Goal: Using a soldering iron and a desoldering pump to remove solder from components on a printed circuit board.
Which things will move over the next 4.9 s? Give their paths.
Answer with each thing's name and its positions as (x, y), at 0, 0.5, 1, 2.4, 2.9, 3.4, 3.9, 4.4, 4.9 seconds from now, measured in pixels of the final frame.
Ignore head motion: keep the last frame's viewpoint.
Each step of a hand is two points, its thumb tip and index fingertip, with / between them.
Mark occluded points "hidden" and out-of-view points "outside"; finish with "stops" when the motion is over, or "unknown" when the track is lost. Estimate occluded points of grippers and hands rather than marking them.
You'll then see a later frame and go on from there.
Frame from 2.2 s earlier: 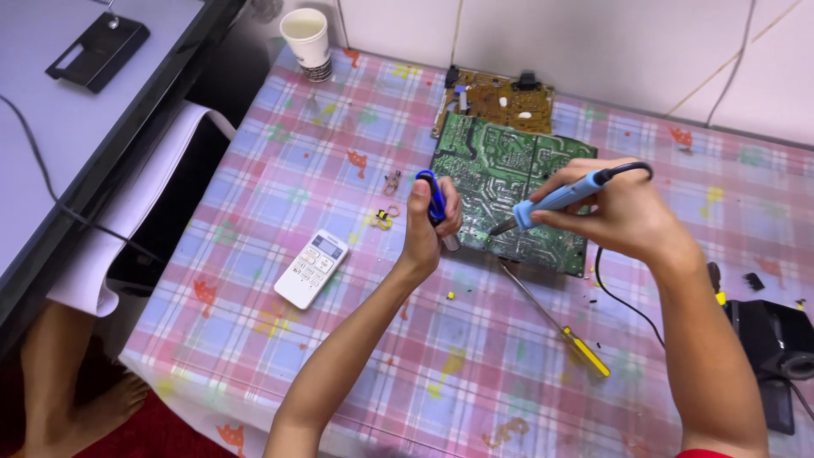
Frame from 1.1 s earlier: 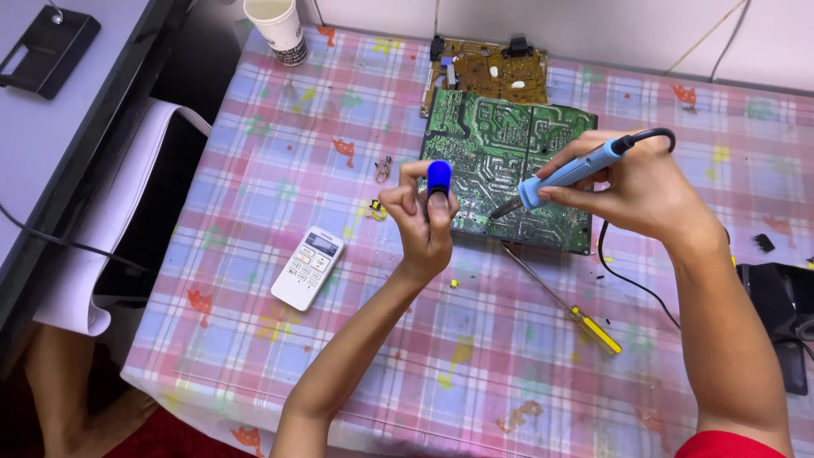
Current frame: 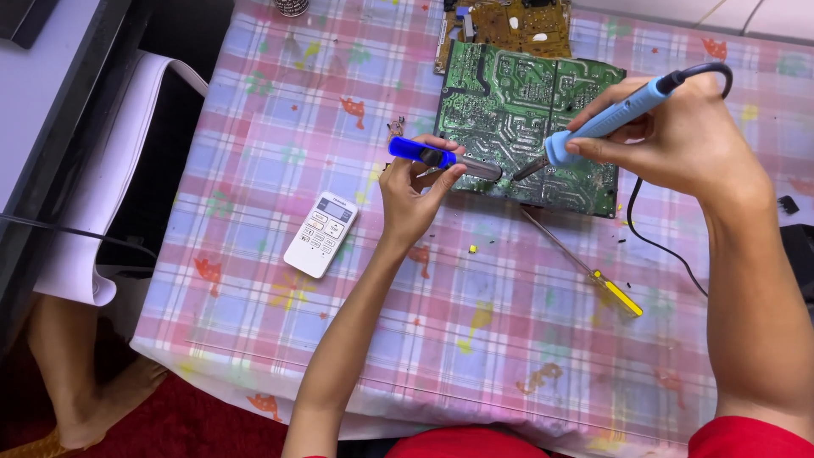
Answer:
light blue soldering iron: (600, 126) (606, 131) (609, 123) (649, 176) (648, 169) (639, 213) (603, 256) (580, 266) (597, 257)
blue and grey desoldering pump: (445, 159) (446, 165) (448, 167) (386, 170) (389, 171) (405, 177) (423, 185) (423, 185) (394, 188)
left hand: (463, 167)/(447, 147) (461, 174)/(448, 154) (464, 177)/(449, 156) (400, 170)/(380, 159) (403, 174)/(383, 161) (417, 180)/(396, 166) (436, 189)/(416, 173) (439, 186)/(418, 176) (406, 181)/(395, 176)
right hand: (572, 151)/(578, 132) (576, 150)/(586, 134) (579, 139)/(591, 125) (645, 164)/(651, 169) (646, 158)/(651, 164) (644, 202)/(649, 211) (601, 249)/(610, 249) (571, 265)/(579, 266) (594, 256)/(603, 253)

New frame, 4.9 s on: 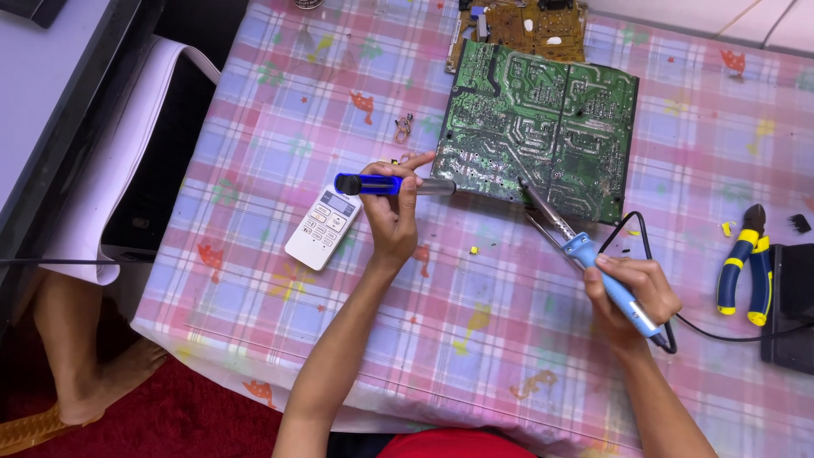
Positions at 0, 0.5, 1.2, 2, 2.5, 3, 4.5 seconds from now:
light blue soldering iron: (598, 267) (603, 265) (612, 256) (628, 248) (623, 248) (604, 260) (610, 258)
blue and grey desoldering pump: (396, 186) (390, 213) (392, 222) (394, 205) (420, 212) (397, 202) (399, 197)
left hand: (408, 180)/(398, 174) (400, 241)/(401, 219) (402, 231)/(393, 206) (422, 208)/(404, 190) (420, 203)/(428, 200) (428, 198)/(403, 184) (423, 185)/(405, 176)
right hand: (595, 266)/(604, 264) (604, 263)/(612, 262) (618, 252)/(623, 252) (634, 243)/(637, 245) (630, 241)/(633, 242) (603, 259)/(616, 252) (615, 252)/(623, 255)

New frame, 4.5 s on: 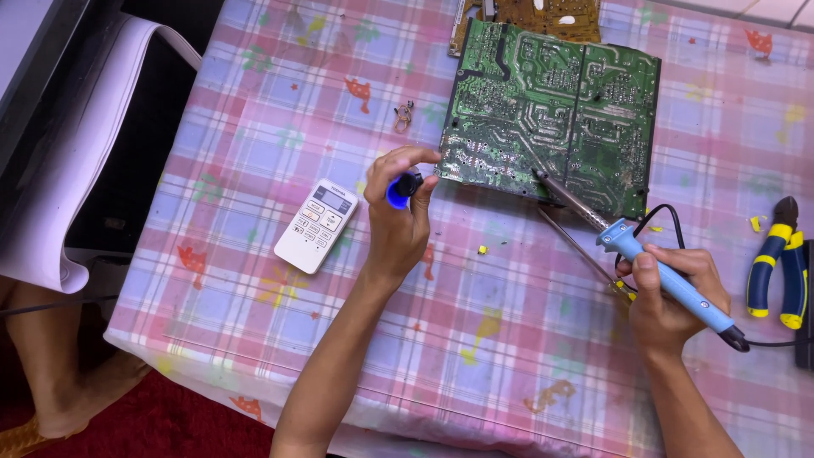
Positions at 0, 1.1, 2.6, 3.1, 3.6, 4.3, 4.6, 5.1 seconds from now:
light blue soldering iron: (640, 257) (686, 151) (646, 106) (634, 110) (672, 122) (623, 248) (626, 258) (690, 168)
blue and grey desoldering pump: (403, 190) (444, 182) (444, 179) (442, 180) (437, 177) (401, 170) stops
left hand: (431, 175)/(411, 165) (461, 192)/(447, 169) (462, 192)/(447, 168) (461, 192)/(446, 167) (455, 188)/(438, 168) (421, 176)/(398, 160) stops
right hand: (647, 251)/(655, 253) (675, 138)/(686, 145) (618, 121)/(626, 102) (602, 128)/(613, 111) (644, 120)/(657, 116) (603, 229)/(618, 234) (612, 249)/(629, 251) (694, 154)/(704, 164)

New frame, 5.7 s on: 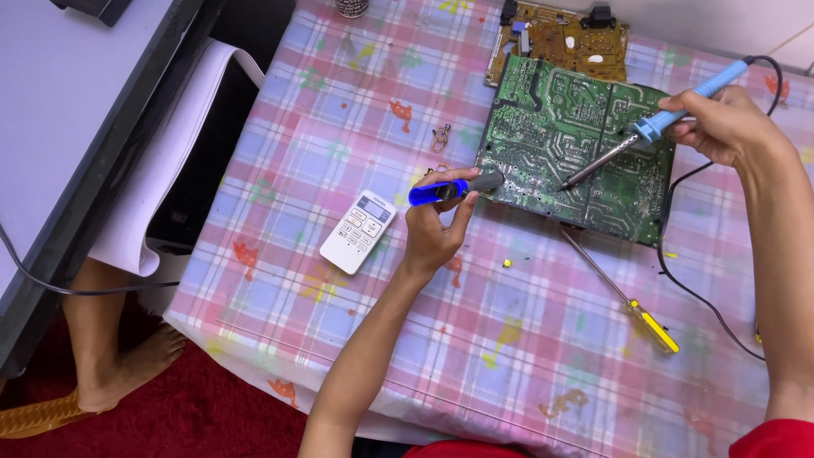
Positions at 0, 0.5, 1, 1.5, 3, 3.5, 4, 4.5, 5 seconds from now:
light blue soldering iron: (664, 120) (627, 88) (613, 85) (693, 181) (652, 291) (651, 294) (663, 284) (677, 270) (693, 185)
blue and grey desoldering pump: (458, 188) (456, 185) (456, 186) (456, 188) (478, 209) (494, 219) (493, 220) (490, 218) (486, 211)
left hand: (475, 197)/(456, 175) (471, 191)/(460, 172) (471, 193)/(460, 173) (471, 194)/(460, 174) (495, 218)/(481, 200) (508, 231)/(493, 207) (508, 230)/(492, 208) (505, 229)/(489, 207) (501, 223)/(487, 202)
right hand: (666, 106)/(662, 113) (622, 80)/(623, 86) (604, 73)/(605, 78) (676, 172)/(686, 176) (657, 285)/(664, 288) (651, 290)/(662, 291) (671, 282)/(680, 284) (688, 265)/(692, 275) (679, 174)/(691, 176)

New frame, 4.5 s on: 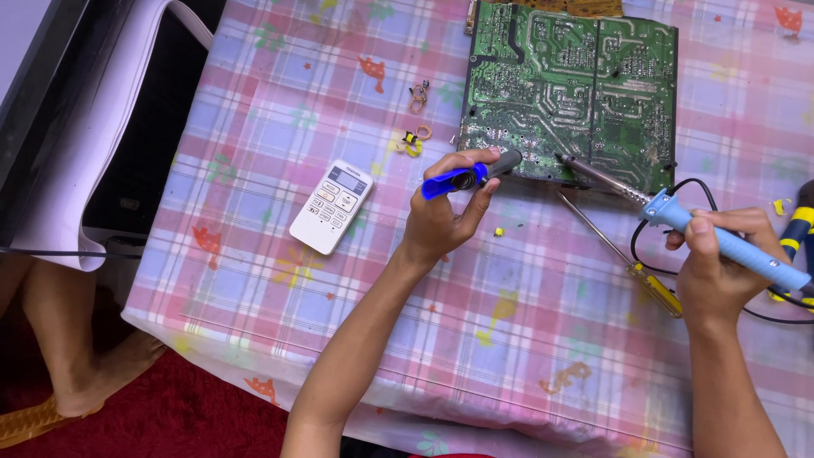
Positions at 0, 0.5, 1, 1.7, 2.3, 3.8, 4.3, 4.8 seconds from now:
light blue soldering iron: (687, 223) (709, 120) (700, 85) (696, 69) (683, 100) (710, 102) (795, 141) (756, 166)
blue and grey desoldering pump: (474, 174) (469, 167) (468, 165) (470, 166) (476, 163) (498, 172) (573, 132) (510, 127)
left hand: (493, 187)/(473, 161) (488, 179)/(470, 155) (488, 174)/(485, 154) (488, 177)/(477, 154) (490, 179)/(473, 153) (507, 189)/(493, 164) (569, 159)/(588, 119) (532, 145)/(531, 103)
right hand: (700, 216)/(704, 228) (693, 107)/(706, 109) (668, 94)/(684, 80) (671, 71)/(685, 70) (647, 119)/(655, 103) (679, 102)/(696, 98) (806, 129)/(806, 121) (758, 145)/(763, 157)

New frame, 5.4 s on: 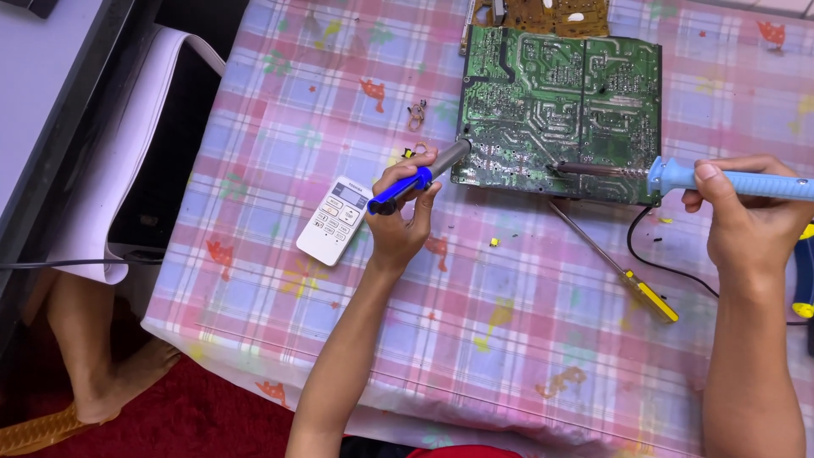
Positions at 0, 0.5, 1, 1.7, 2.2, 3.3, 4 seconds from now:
light blue soldering iron: (697, 179) (687, 217) (673, 230) (659, 143) (676, 187) (678, 226) (692, 206)
right hand: (701, 162)/(709, 172) (692, 207)/(697, 218) (679, 219)/(680, 231) (633, 144)/(637, 140) (664, 167)/(672, 184) (684, 219)/(685, 225) (698, 198)/(698, 207)

